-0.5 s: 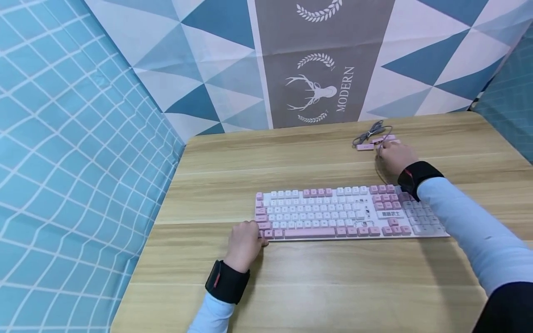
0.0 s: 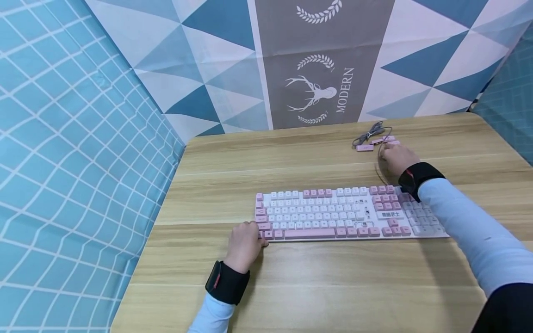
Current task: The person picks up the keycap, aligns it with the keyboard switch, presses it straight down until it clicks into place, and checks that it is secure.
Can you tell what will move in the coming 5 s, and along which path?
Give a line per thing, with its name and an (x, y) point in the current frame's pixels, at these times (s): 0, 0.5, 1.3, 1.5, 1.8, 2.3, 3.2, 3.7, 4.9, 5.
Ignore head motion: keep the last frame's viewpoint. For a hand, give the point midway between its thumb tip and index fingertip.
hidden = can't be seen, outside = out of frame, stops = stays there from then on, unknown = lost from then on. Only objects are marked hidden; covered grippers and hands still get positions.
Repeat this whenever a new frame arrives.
pink Enter keycap: (381, 153) (390, 161) (386, 181) (376, 195) (371, 203) (369, 206) stops
left hand: (257, 241) (258, 241) (259, 239) (266, 229) (328, 231) (371, 240) (373, 239) (375, 236) (383, 235) (383, 234)
right hand: (386, 158) (390, 162) (381, 180) (370, 193) (364, 204) stops

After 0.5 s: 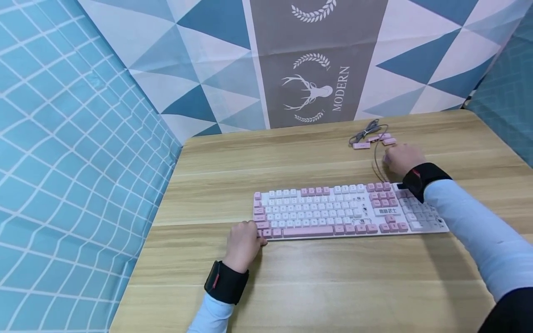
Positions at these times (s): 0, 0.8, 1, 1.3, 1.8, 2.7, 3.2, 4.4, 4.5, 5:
pink Enter keycap: (386, 158) (383, 178) (372, 192) (367, 200) (366, 203) stops
left hand: (256, 240) (257, 239) (264, 228) (325, 229) (368, 237) (371, 236) (372, 233) (380, 232) stops
right hand: (387, 160) (378, 177) (367, 191) (361, 201) (361, 203) (360, 206) (362, 205) stops

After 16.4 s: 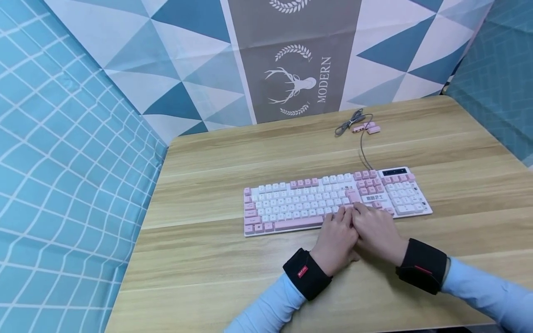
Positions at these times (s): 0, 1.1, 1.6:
left hand: (355, 240) (240, 223) (244, 235)
right hand: (349, 222) (367, 207) (381, 159)

